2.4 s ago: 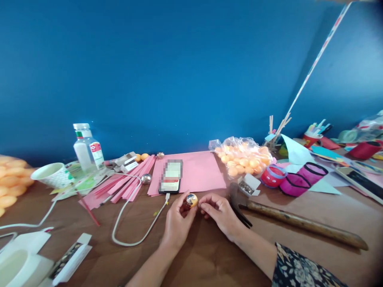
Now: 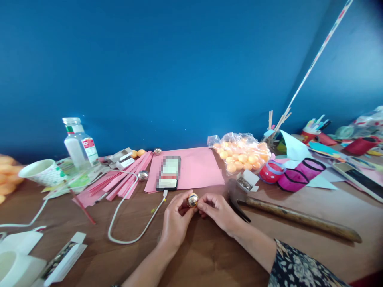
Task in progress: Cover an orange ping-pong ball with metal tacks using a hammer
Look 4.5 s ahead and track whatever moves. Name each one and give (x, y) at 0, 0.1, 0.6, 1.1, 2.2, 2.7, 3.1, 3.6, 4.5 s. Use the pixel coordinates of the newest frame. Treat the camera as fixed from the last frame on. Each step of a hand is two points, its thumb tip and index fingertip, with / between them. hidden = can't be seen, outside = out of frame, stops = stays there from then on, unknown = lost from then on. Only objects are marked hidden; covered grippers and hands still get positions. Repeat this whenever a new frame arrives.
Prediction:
left hand: (195, 207)/(192, 192) (195, 207)/(192, 192) (195, 207)/(194, 193) (198, 206)/(192, 190) (191, 199)/(193, 192) (192, 199)/(193, 195) (191, 201)/(192, 193) (198, 213)/(200, 192) (195, 211)/(200, 193)
right hand: (198, 203)/(199, 208) (198, 203)/(199, 208) (197, 204)/(200, 208) (199, 199)/(201, 202) (197, 206)/(195, 193) (197, 207)/(195, 191) (196, 207)/(194, 194) stops

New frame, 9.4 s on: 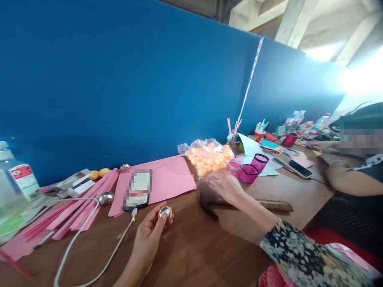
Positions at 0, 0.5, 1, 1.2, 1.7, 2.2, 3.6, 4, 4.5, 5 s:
left hand: (166, 212)/(165, 202) (172, 216)/(171, 207) (172, 217)/(171, 207) (171, 217)/(169, 205) (168, 216)/(163, 200) stops
right hand: (212, 180)/(209, 181) (214, 183)/(214, 185) (214, 180)/(214, 183) (215, 179)/(214, 182) (171, 204)/(171, 206) (170, 206)/(172, 213) (168, 210)/(171, 216) stops

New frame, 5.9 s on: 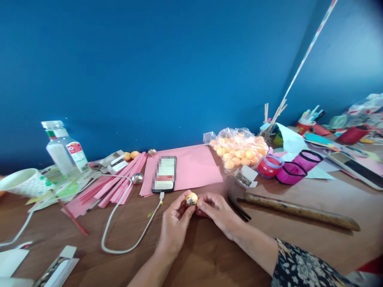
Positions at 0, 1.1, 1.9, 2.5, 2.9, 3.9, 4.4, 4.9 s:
left hand: (194, 206)/(190, 191) (194, 203)/(190, 193) (200, 205)/(194, 193) (197, 205)/(194, 194) (195, 204)/(193, 193) (189, 201)/(186, 190) (193, 202)/(188, 191) (193, 203)/(188, 190)
right hand: (197, 201)/(198, 206) (194, 206)/(194, 199) (253, 176)/(252, 180) (246, 177)/(248, 181) (236, 182)/(237, 186) (199, 198)/(201, 201) (199, 199)/(198, 200) (198, 199)/(198, 203)

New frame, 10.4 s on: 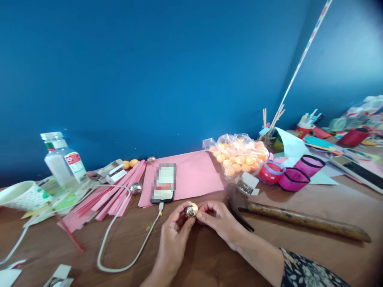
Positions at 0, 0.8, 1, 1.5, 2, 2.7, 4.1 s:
right hand: (196, 213)/(199, 217) (194, 220)/(193, 207) (193, 223)/(191, 208) (194, 222)/(190, 208) (193, 222)/(191, 211) (193, 223)/(191, 209) (250, 182)/(248, 186)

